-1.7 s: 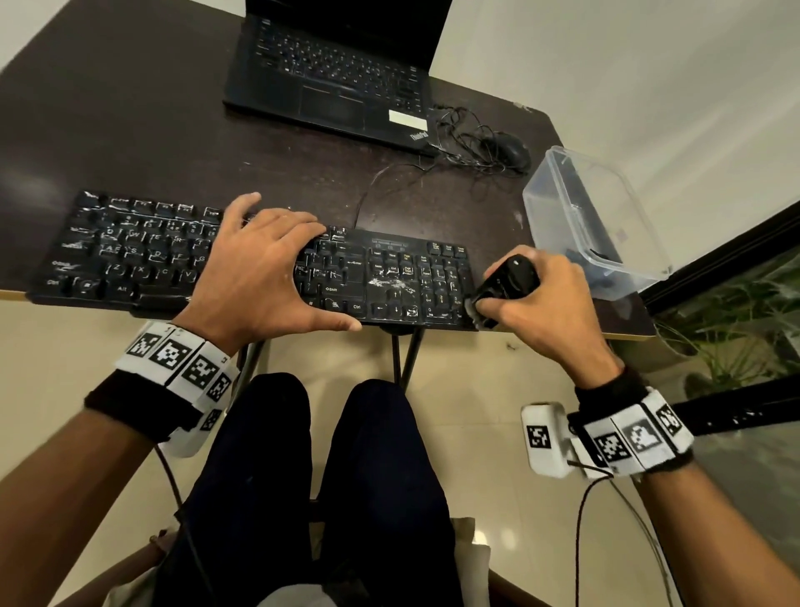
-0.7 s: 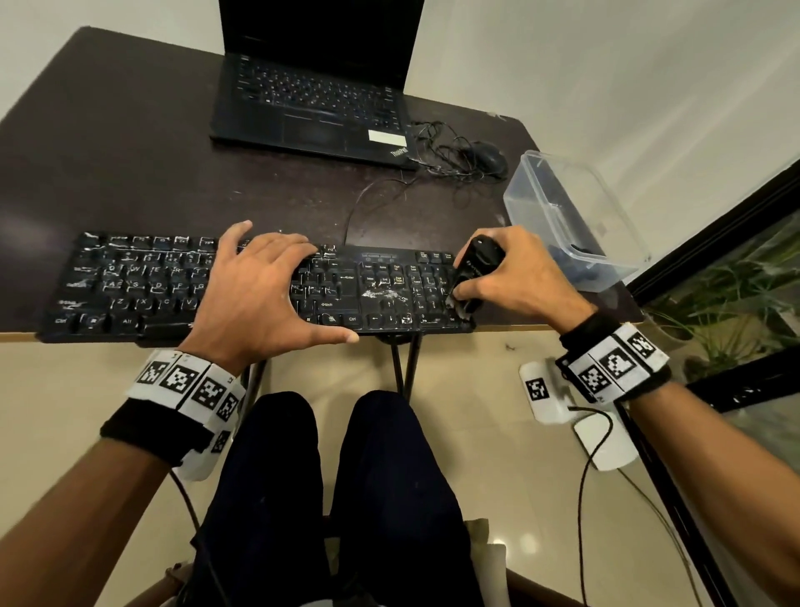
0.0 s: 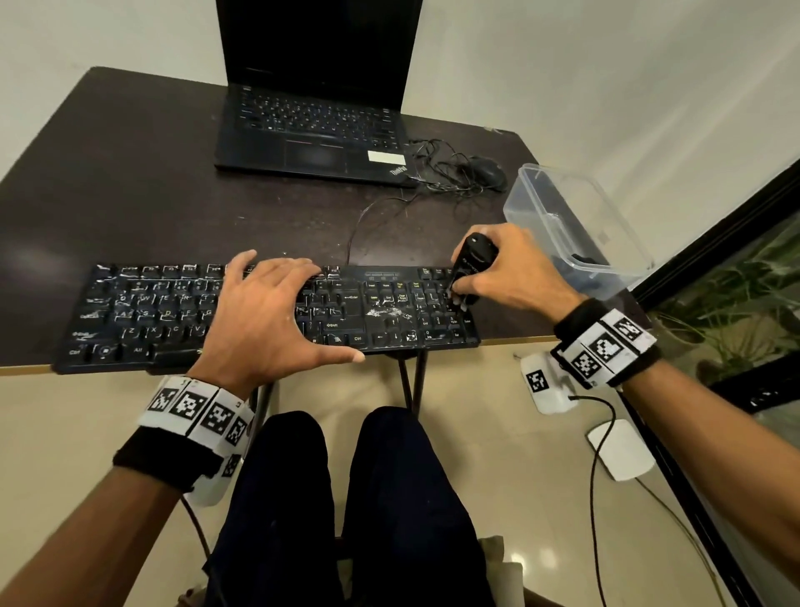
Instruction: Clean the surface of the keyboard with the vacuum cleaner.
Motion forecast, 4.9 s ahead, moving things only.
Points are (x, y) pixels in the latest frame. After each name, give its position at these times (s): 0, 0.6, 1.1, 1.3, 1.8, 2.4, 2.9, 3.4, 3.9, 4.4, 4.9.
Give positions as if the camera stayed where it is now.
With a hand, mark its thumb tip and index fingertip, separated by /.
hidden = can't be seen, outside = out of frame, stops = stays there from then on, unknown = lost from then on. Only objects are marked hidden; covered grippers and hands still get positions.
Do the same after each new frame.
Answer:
small black handheld vacuum cleaner: (470, 265) (459, 261) (452, 252) (439, 254) (439, 261) (436, 257) (435, 256) (448, 266) (438, 267) stops
left hand: (363, 356)/(315, 277) (363, 358)/(315, 277) (364, 358)/(317, 277) (363, 357)/(316, 276) (362, 359)/(315, 276) (363, 359)/(316, 277) (363, 359)/(315, 278) (361, 360)/(315, 277) (362, 355)/(313, 280) (362, 353)/(301, 324) (342, 351)/(301, 323)
right hand: (453, 289)/(456, 269) (447, 290)/(444, 268) (437, 282)/(436, 255) (429, 282)/(437, 254) (430, 290)/(437, 260) (428, 285)/(431, 257) (425, 288)/(430, 258) (436, 299)/(440, 270) (430, 296)/(435, 268) stops

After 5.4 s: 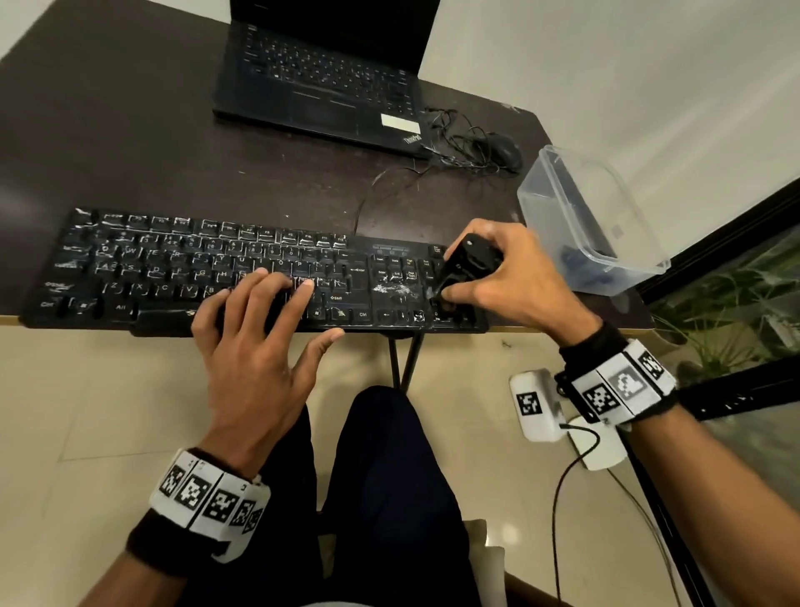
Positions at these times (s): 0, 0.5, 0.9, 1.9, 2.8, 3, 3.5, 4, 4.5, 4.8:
small black handheld vacuum cleaner: (465, 267) (473, 286) (470, 287) (483, 281) (482, 285) (489, 287) (505, 292) (480, 290) (471, 293) (449, 299)
left hand: (328, 324)/(299, 286) (333, 326)/(302, 291) (330, 327)/(301, 291) (314, 332)/(298, 297) (314, 332)/(304, 299) stops
right hand: (444, 296)/(453, 266) (452, 310)/(464, 282) (449, 312)/(461, 285) (459, 301)/(485, 245) (457, 301)/(514, 222) (464, 302)/(501, 235) (479, 307)/(512, 245) (450, 308)/(481, 244) (447, 315)/(472, 251) (434, 317)/(462, 252)

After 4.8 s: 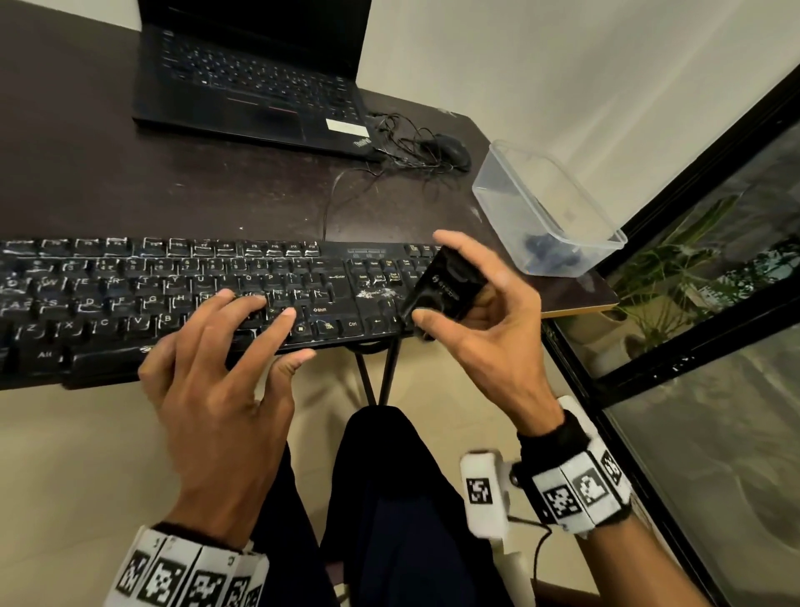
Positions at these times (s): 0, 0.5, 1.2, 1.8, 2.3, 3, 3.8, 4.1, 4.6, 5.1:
small black handheld vacuum cleaner: (441, 290) (424, 296) (413, 293) (416, 283) (431, 278) (404, 258) (391, 248) (393, 247) (422, 243) (425, 239)
right hand: (428, 313)/(449, 239) (414, 318)/(428, 244) (404, 316)/(415, 240) (395, 311)/(408, 237) (409, 304)/(427, 228) (390, 284)/(403, 205) (374, 277)/(383, 199) (378, 275)/(386, 199) (397, 266)/(418, 193) (400, 260)/(416, 189)

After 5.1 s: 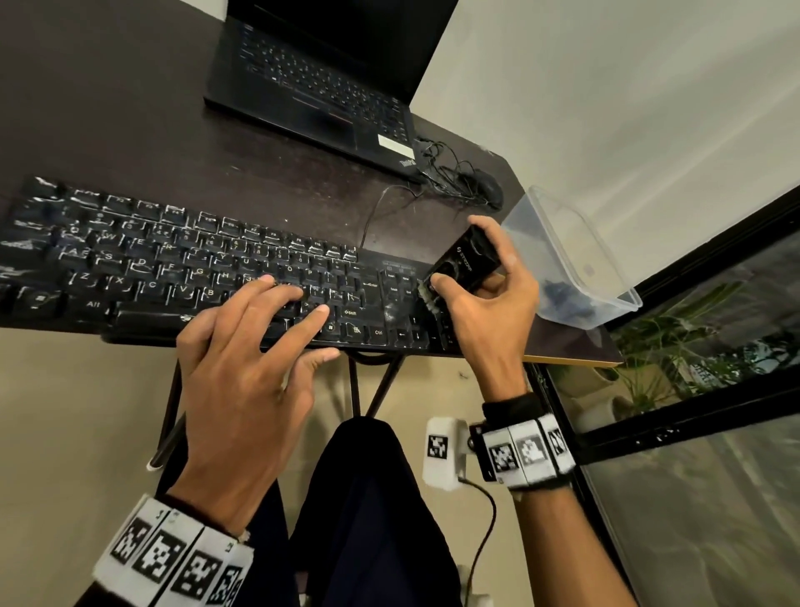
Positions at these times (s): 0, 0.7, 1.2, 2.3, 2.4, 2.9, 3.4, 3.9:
small black handheld vacuum cleaner: (461, 265) (441, 257) (427, 256) (404, 227) (410, 226) (403, 222) (428, 259) (428, 293)
right hand: (433, 280)/(463, 218) (422, 276)/(446, 226) (409, 277)/(433, 226) (390, 251)/(406, 199) (391, 246)/(407, 196) (382, 246)/(398, 193) (401, 282)/(420, 224) (403, 315)/(422, 259)

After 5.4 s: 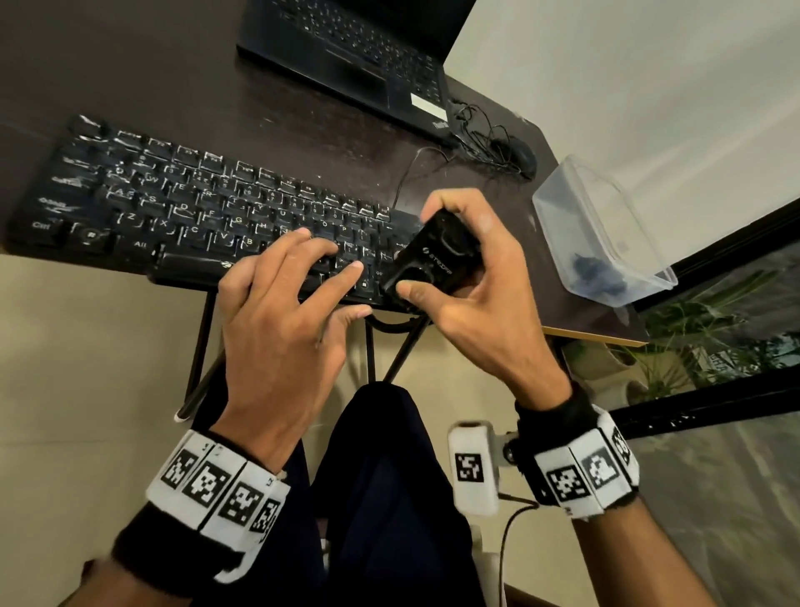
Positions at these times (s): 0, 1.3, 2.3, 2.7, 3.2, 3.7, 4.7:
small black handheld vacuum cleaner: (432, 257) (450, 240) (446, 250) (449, 245) (471, 240) (455, 215) (438, 203)
left hand: (350, 305)/(346, 268) (351, 307)/(347, 268) (365, 302)/(291, 222) (369, 302)/(289, 222) (372, 305)/(318, 234) (371, 312)/(321, 269) (369, 320)/(318, 267)
right hand: (409, 283)/(430, 226) (422, 263)/(447, 208) (423, 271)/(450, 215) (421, 273)/(446, 208) (448, 259)/(477, 182) (434, 233)/(460, 146) (419, 220)/(433, 157)

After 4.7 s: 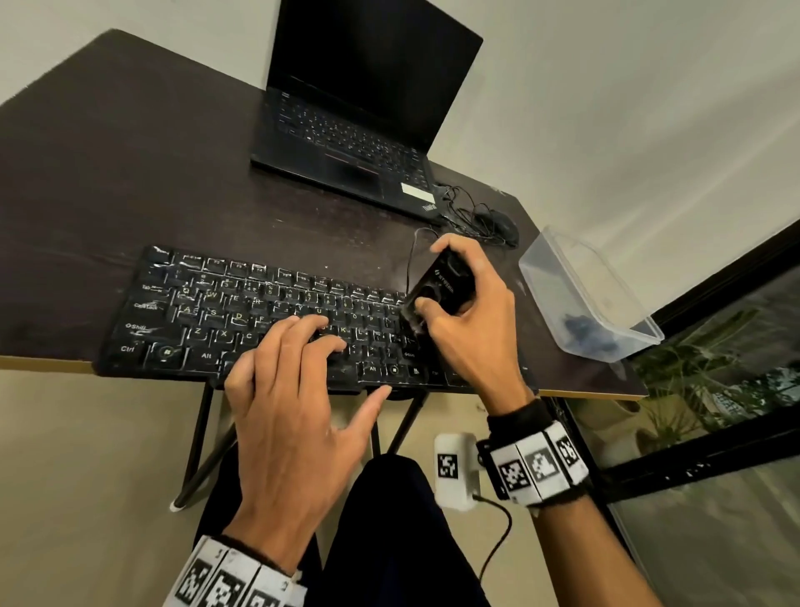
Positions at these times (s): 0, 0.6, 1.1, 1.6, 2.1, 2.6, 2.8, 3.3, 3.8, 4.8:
small black handheld vacuum cleaner: (439, 289) (439, 273) (431, 268) (423, 267) (434, 267) (428, 272) (428, 269) (428, 267) (417, 267) (431, 268)
right hand: (422, 304)/(431, 252) (421, 290)/(431, 239) (414, 291)/(422, 240) (409, 285)/(418, 236) (416, 291)/(426, 241) (414, 297)/(419, 253) (417, 297)/(417, 254) (415, 294)/(419, 250) (406, 291)/(411, 248) (428, 295)/(410, 278)

